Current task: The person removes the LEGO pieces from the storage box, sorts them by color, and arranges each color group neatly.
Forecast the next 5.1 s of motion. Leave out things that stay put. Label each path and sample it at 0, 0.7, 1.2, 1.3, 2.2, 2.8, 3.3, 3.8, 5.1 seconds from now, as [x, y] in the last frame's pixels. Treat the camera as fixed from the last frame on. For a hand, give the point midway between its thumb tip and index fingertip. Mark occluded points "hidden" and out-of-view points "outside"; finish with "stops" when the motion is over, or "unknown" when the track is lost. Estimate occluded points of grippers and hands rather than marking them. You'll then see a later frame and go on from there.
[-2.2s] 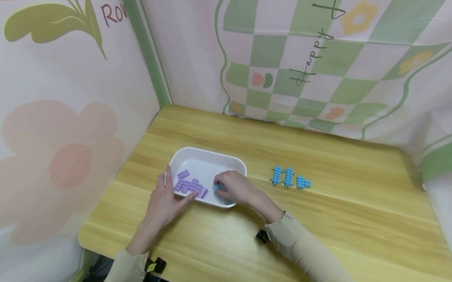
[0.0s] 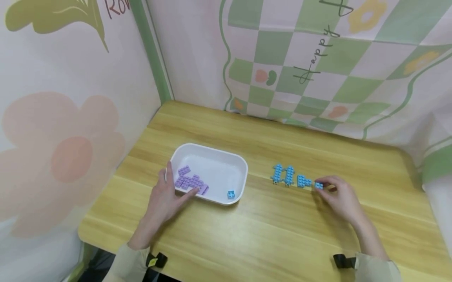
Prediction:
small blue square brick: [231, 194] [231, 194] [231, 194] [231, 194] [231, 194] hidden hidden [223, 185] [283, 181]
right hand: [325, 186] [320, 185] [309, 174] [301, 171] [235, 179] [236, 194] [239, 198] [232, 188] [292, 182]

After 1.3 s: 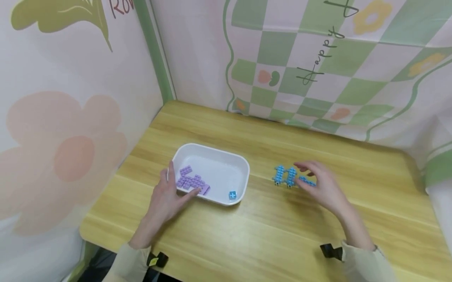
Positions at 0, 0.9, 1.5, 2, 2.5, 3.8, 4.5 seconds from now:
small blue square brick: [232, 195] [232, 195] hidden hidden [225, 186] [285, 182] [330, 187]
right hand: [303, 173] [236, 180] [238, 195] [240, 198] [234, 189] [294, 184] [337, 188]

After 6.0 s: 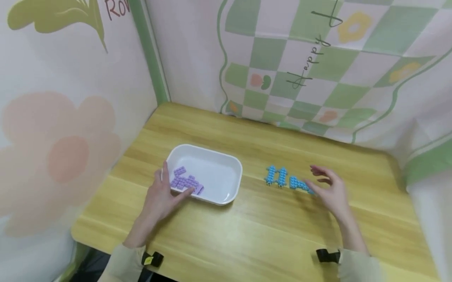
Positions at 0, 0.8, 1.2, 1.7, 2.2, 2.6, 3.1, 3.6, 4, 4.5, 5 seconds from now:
purple rectangular brick: [179, 171] [179, 171] [179, 171] [179, 171] [179, 173] [180, 174] [184, 172] [187, 175] [188, 173] [209, 169] [251, 181]
right hand: [316, 174] [204, 172] [195, 174] [191, 173] [187, 174] [189, 174] [190, 174] [194, 177] [195, 175] [214, 172] [256, 181]

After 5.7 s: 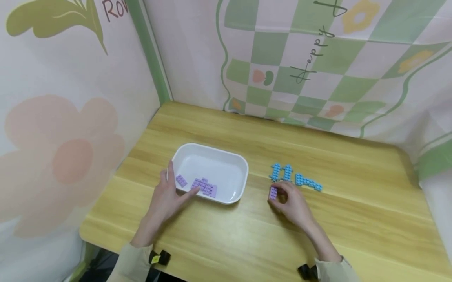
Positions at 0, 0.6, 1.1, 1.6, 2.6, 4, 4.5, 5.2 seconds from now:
purple rectangular brick: [203, 185] [203, 185] [203, 185] [203, 185] [202, 180] [263, 178] [281, 190] [279, 193]
right hand: [280, 193] [279, 191] [238, 182] [214, 184] [210, 180] [270, 178] [287, 190] [285, 193]

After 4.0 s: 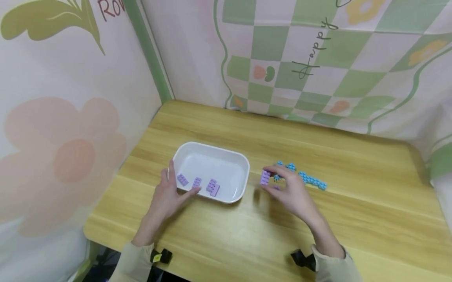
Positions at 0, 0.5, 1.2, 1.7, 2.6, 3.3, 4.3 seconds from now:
purple rectangular brick: [265, 178] [284, 189] [282, 192] stops
purple rectangular brick: [196, 183] [196, 183] [196, 183] [196, 183] [196, 183] [197, 182] [220, 174]
right hand: [272, 178] [290, 189] [289, 193] [279, 182] [211, 177] [205, 186] [228, 176]

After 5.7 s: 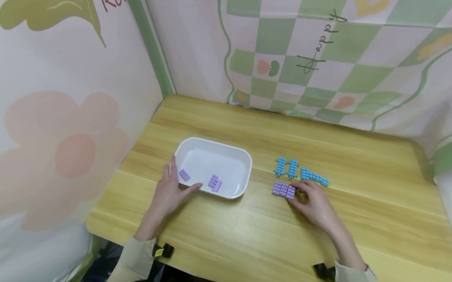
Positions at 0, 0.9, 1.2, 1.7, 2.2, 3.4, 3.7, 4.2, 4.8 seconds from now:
purple rectangular brick: [184, 175] [184, 175] [184, 175] [184, 175] [187, 178] [248, 162] [270, 166] [300, 186] [297, 194]
right hand: [299, 193] [257, 168] [227, 165] [205, 172] [197, 180] [255, 163] [278, 168] [307, 187] [304, 195]

